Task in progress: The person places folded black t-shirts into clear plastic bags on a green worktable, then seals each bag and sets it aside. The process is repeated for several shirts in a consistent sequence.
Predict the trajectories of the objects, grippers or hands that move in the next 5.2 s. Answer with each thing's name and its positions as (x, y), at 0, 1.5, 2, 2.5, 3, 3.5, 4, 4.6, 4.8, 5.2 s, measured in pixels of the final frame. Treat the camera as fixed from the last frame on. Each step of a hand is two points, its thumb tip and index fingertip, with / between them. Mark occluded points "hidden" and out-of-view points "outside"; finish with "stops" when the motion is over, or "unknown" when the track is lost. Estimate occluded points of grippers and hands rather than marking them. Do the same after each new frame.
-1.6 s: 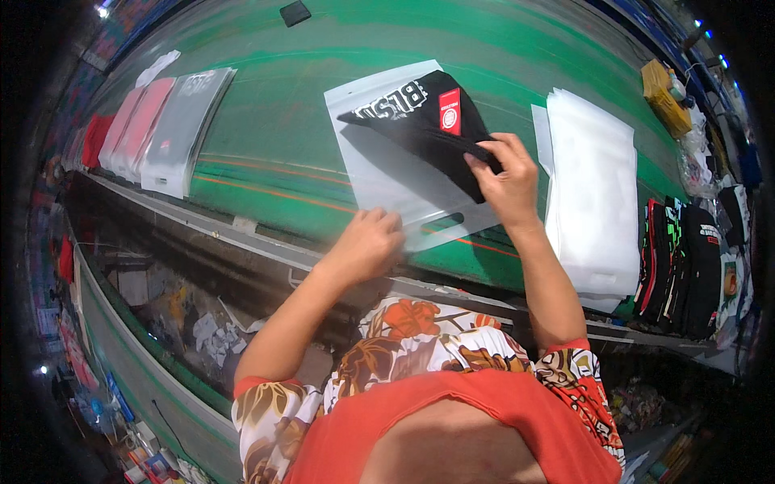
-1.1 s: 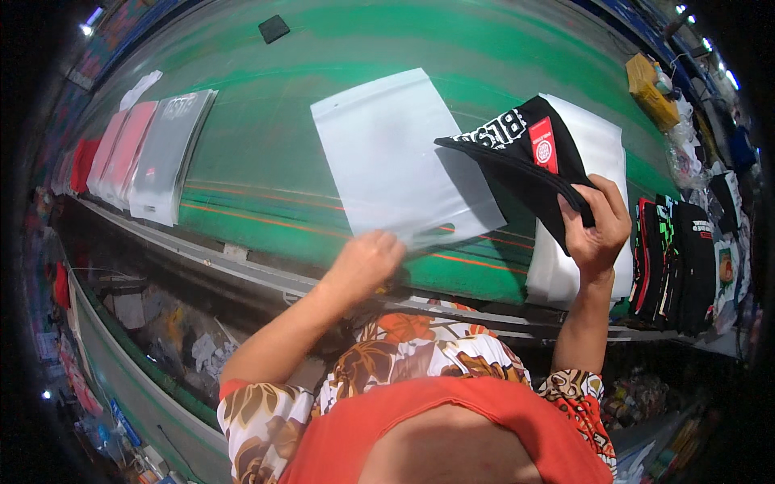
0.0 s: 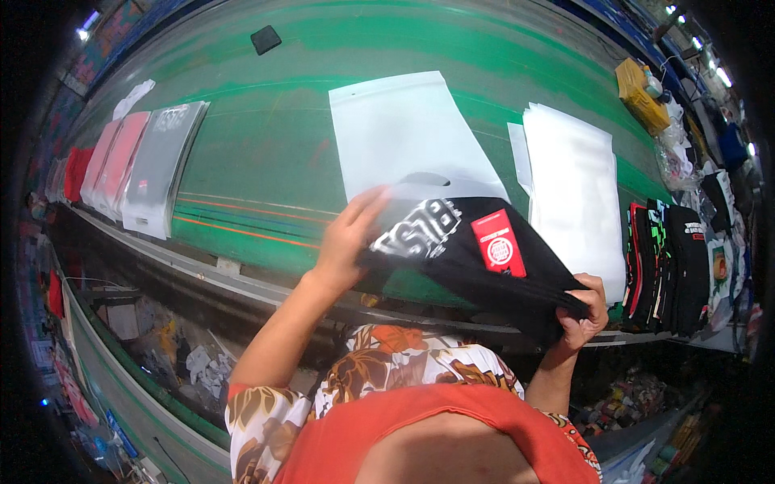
folded black t-shirt with white lettering and red tag: (475, 252) (413, 170) (415, 174) (413, 181) (412, 168) (410, 147) (410, 157) stops
clear plastic bag with handle slot: (409, 145) (419, 182) (420, 185) (424, 196) (422, 190) (419, 166) (419, 175) stops
left hand: (373, 233)/(392, 194) (448, 301)/(476, 268) (455, 306)/(476, 281) (362, 232)/(343, 209) (388, 230)/(371, 217) (391, 207)/(373, 193) (397, 254)/(377, 249) (411, 260)/(386, 260) (408, 263)/(383, 263) (400, 257)/(375, 252)
right hand: (553, 312)/(565, 295) (435, 233)/(425, 209) (421, 230)/(407, 200) (528, 271)/(524, 264) (495, 203)/(499, 173) (482, 189)/(491, 151) (503, 204)/(529, 179) (424, 257)/(415, 251) stops

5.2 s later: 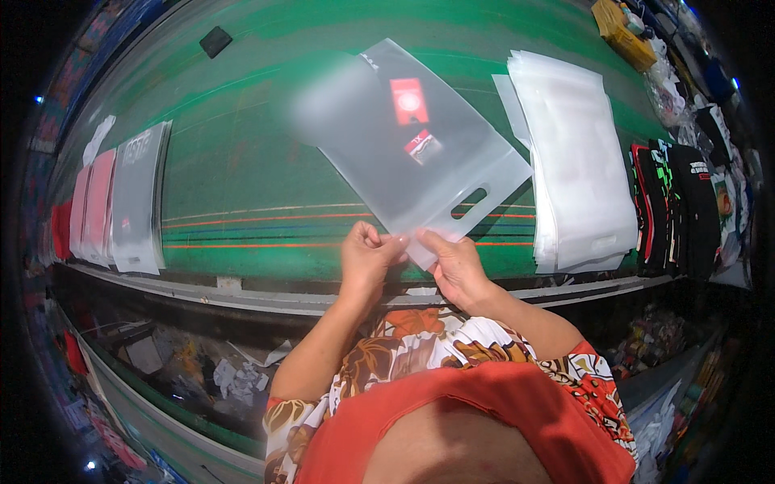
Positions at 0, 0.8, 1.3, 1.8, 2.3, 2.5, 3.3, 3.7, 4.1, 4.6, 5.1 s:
clear plastic bag with handle slot: (409, 148) (408, 147) (408, 149) (408, 151) (406, 152) (405, 153) (405, 155) (404, 157) (404, 158) (404, 162) (403, 165)
left hand: (403, 237)/(375, 237) (407, 238)/(376, 231) (411, 240)/(383, 230) (411, 237)/(400, 231) (415, 232)/(411, 224) (414, 235)/(410, 226) (414, 236)/(408, 224) (411, 239)/(405, 227) (409, 243)/(403, 229) (406, 246)/(401, 233) (402, 251)/(399, 237)
right hand: (425, 230)/(413, 228) (420, 232)/(411, 230) (423, 229)/(417, 231) (429, 225)/(425, 224) (437, 220)/(433, 220) (444, 216)/(444, 217) (454, 206)/(460, 209) (462, 202)/(462, 206) (469, 201)/(468, 195) (475, 201)/(476, 195) (488, 197)/(489, 191)

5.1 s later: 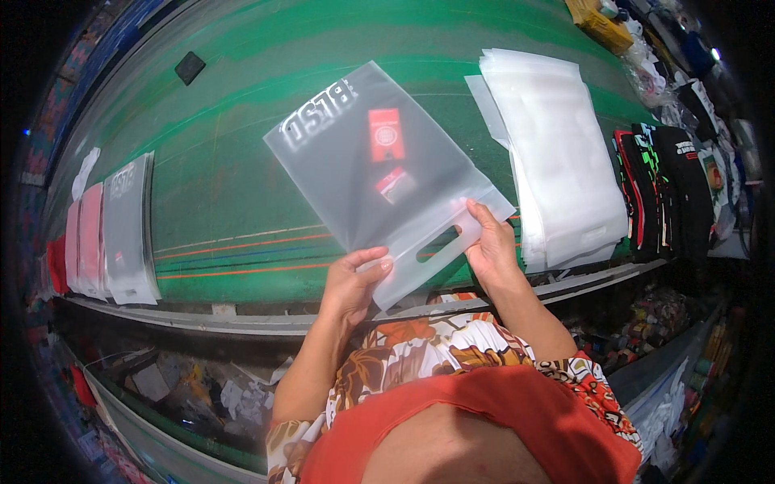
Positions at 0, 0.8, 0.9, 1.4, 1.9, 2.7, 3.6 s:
folded black t-shirt with white lettering and red tag: (366, 159) (368, 158) (369, 159) (369, 158) (364, 149) (364, 149) (365, 142)
clear plastic bag with handle slot: (381, 179) (383, 179) (382, 179) (382, 177) (379, 169) (376, 165) (379, 159)
left hand: (389, 265)/(384, 251) (387, 266)/(382, 253) (387, 267)/(382, 254) (387, 264)/(379, 245) (373, 269)/(371, 255) (414, 267)/(404, 228) (343, 227)/(318, 223)
right hand: (470, 203)/(471, 196) (484, 194)/(481, 190) (489, 191)/(486, 188) (491, 178)/(488, 182) (474, 175)/(482, 160) (466, 208)/(469, 176) (457, 142)/(458, 120)

